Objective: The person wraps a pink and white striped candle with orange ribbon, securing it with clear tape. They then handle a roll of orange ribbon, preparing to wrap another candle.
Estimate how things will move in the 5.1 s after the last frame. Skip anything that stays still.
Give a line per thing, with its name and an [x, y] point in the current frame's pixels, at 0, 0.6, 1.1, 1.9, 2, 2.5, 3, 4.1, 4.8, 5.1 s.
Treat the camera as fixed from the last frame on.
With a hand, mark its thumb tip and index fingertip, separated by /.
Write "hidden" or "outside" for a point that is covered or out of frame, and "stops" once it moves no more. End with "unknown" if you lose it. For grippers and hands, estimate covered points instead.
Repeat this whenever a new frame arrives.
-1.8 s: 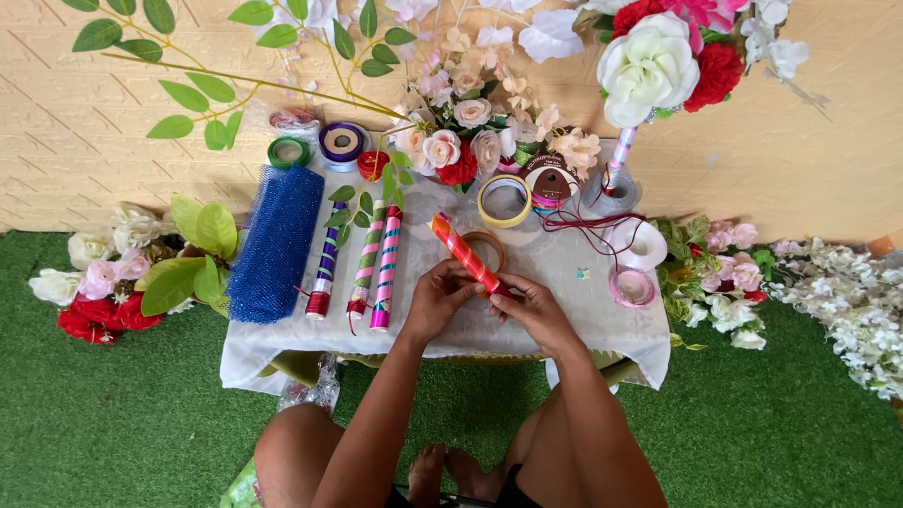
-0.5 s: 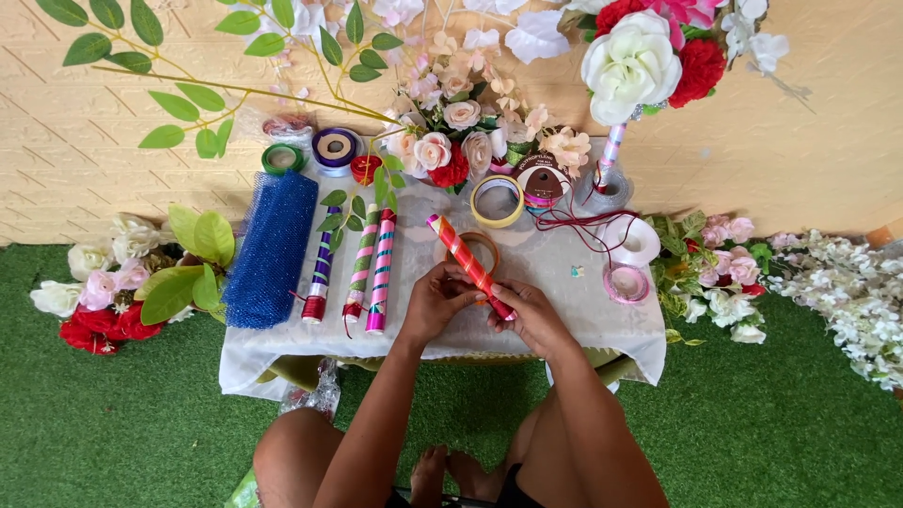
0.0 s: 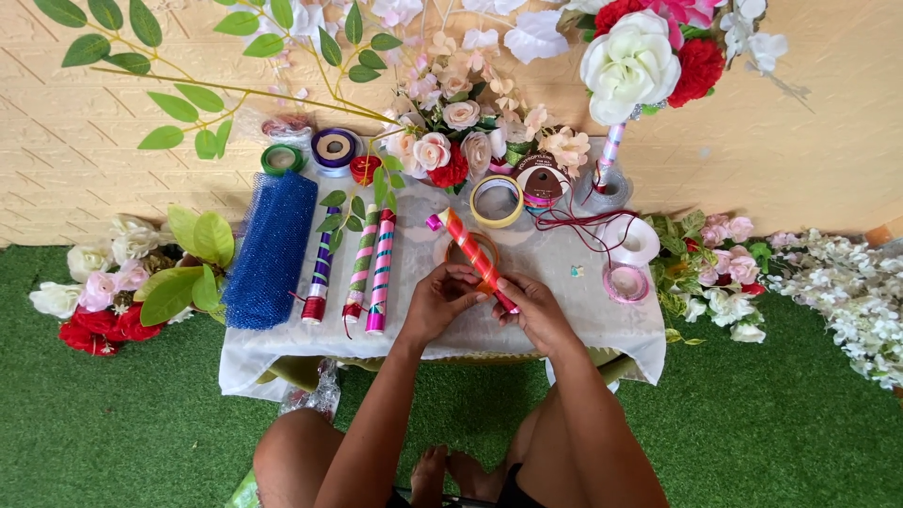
pink and white striped candle: [478, 262] [477, 255] [468, 270] [484, 269] [484, 269] [479, 272] [481, 274] [469, 279] [500, 278] [501, 278]
left hand: [488, 298]/[474, 270] [492, 296]/[485, 275] [489, 298]/[476, 275] [502, 304]/[493, 286] [502, 301]/[493, 285] [499, 302]/[493, 293] [453, 264]/[450, 264] [459, 272]/[453, 257] [446, 266]/[445, 258] [449, 266]/[449, 266]
right hand: [496, 281]/[491, 282] [498, 281]/[497, 270] [491, 292]/[492, 279] [504, 292]/[509, 276] [504, 292]/[507, 277] [499, 295]/[505, 280] [503, 295]/[507, 279] [491, 297]/[496, 279] [522, 294]/[526, 277] [523, 293]/[527, 275]

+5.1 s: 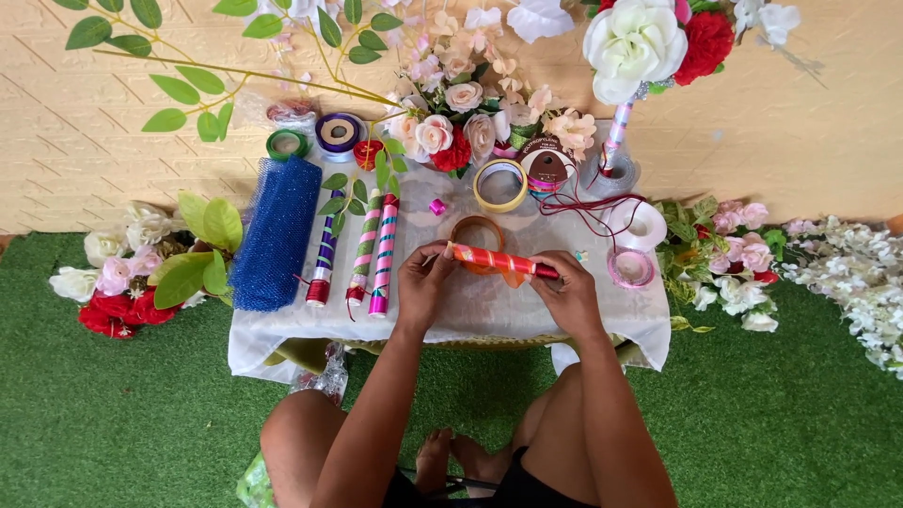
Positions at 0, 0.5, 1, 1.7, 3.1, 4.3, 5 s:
pink and white striped candle: [502, 262] [500, 260] [494, 261] [494, 261] [472, 270] [449, 261] [446, 260]
left hand: [450, 250]/[450, 250] [451, 248]/[447, 249] [447, 245]/[442, 247] [439, 244]/[440, 248] [478, 280]/[474, 257] [460, 268]/[453, 255] [459, 263]/[452, 250]
right hand: [524, 277]/[529, 260] [533, 275]/[532, 260] [528, 275]/[523, 265] [526, 276]/[521, 266] [496, 285]/[498, 271] [507, 272]/[523, 247] [517, 273]/[519, 259]

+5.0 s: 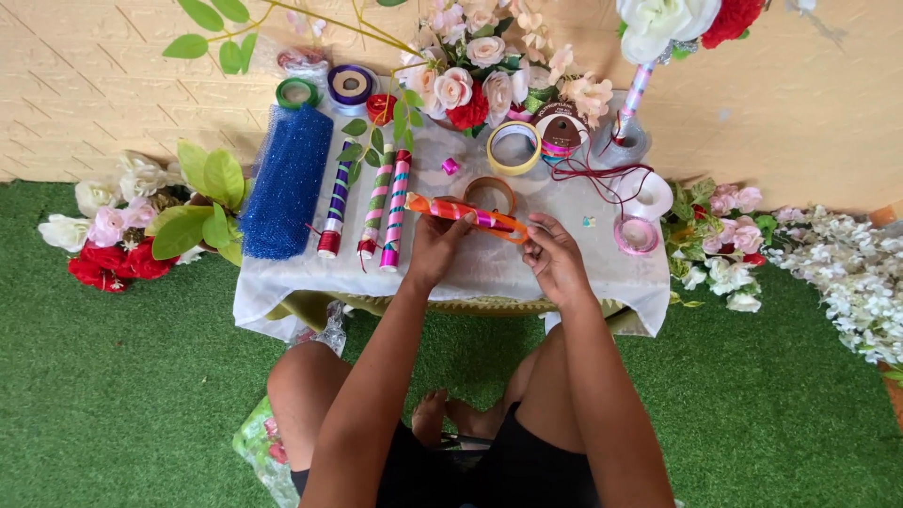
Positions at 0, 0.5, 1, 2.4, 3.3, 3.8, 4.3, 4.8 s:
pink and white striped candle: [461, 213] [466, 214] [465, 233] [485, 214] [527, 228] [527, 236] [542, 237] [532, 253]
left hand: [474, 215]/[467, 204] [478, 224]/[470, 201] [475, 244]/[472, 225] [493, 236]/[486, 208] [501, 236]/[463, 189] [479, 220]/[469, 207] [490, 231]/[482, 215] [484, 212]/[487, 219]
right hand: [529, 230]/[531, 217] [527, 227]/[531, 214] [528, 227]/[533, 215] [500, 237]/[510, 213] [543, 251]/[549, 234] [549, 256]/[550, 239] [554, 269]/[565, 251] [551, 274]/[553, 257]

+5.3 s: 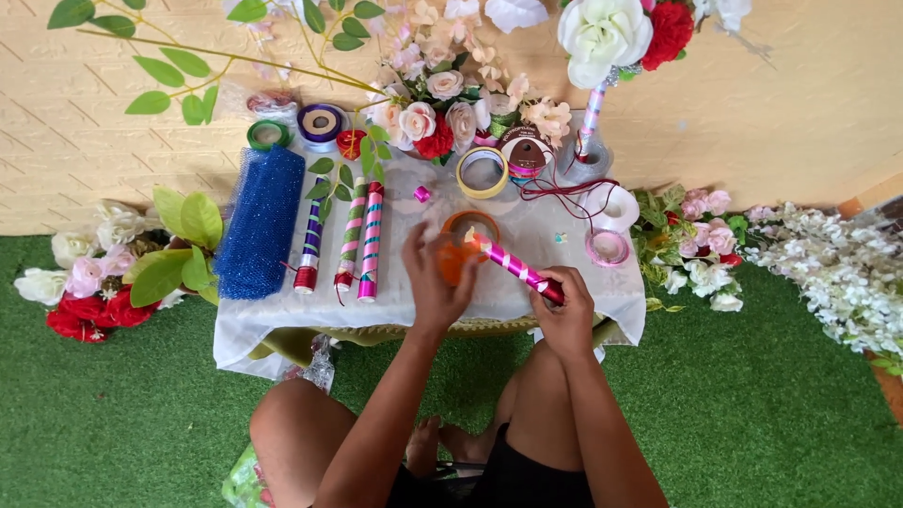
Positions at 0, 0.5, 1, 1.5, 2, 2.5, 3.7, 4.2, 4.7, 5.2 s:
pink and white striped candle: [515, 265] [516, 266] [515, 266] [537, 266] [542, 244] stops
roll of orange ribbon: [470, 233] [470, 233] [470, 233] [470, 233] [470, 233] [470, 233] [508, 239] [508, 254] [505, 278] [496, 258]
left hand: [479, 257]/[452, 237] [470, 246]/[463, 243] [466, 250]/[462, 252] [462, 261]/[461, 266] [460, 248]/[458, 247] [447, 235]/[458, 240] [466, 237]/[460, 219] [514, 282]/[503, 248] [493, 264]/[516, 248] [478, 253]/[496, 227]
right hand: [534, 290]/[537, 275] [537, 288]/[539, 274] [547, 284]/[543, 273] [575, 272]/[571, 266] [559, 274]/[567, 256] [499, 268]/[496, 249] [518, 257]/[519, 249] [517, 259]/[512, 250] [501, 268]/[487, 265] [503, 262]/[493, 266]

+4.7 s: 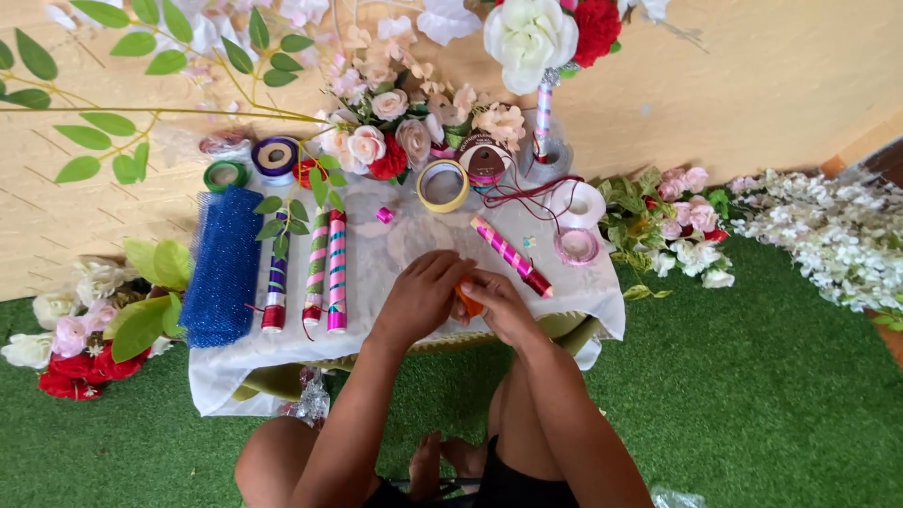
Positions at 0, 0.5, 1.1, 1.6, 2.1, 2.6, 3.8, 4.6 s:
roll of orange ribbon: [467, 296] [454, 278] [452, 282] [440, 284] [442, 282] [446, 289] [445, 290] [431, 299]
left hand: [455, 284]/[474, 265] [436, 275]/[451, 247] [429, 277]/[446, 253] [421, 278]/[432, 251] [423, 274]/[435, 260] [436, 273]/[444, 260] [432, 274]/[440, 259] [425, 289]/[425, 272]
right hand: [464, 286]/[451, 284] [464, 280]/[456, 285] [456, 283]/[458, 264] [460, 280]/[451, 263] [466, 276]/[454, 252] [465, 273]/[448, 254] [466, 277]/[452, 258] [449, 285]/[434, 268]

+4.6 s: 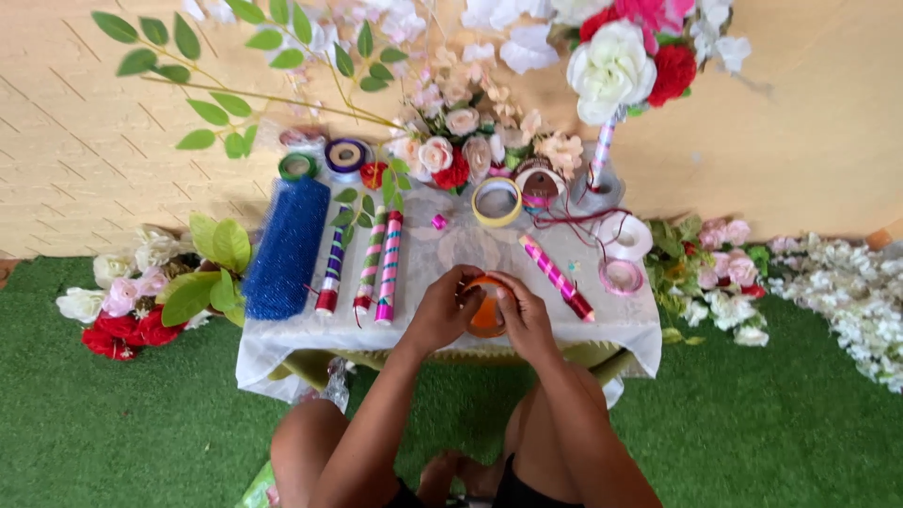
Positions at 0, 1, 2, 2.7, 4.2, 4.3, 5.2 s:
roll of orange ribbon: [485, 301] [438, 246] [423, 237] [449, 265] [444, 247] [446, 251] [441, 246]
left hand: [480, 291]/[482, 275] [420, 234]/[429, 221] [414, 232]/[421, 232] [439, 260]/[457, 231] [429, 246]/[436, 206] [433, 243]/[447, 215] [427, 244]/[429, 206]
right hand: [503, 290]/[489, 273] [457, 241]/[459, 238] [439, 241]/[449, 250] [440, 252]/[453, 257] [447, 240]/[453, 255] [444, 245]/[451, 257] [452, 242]/[455, 258]

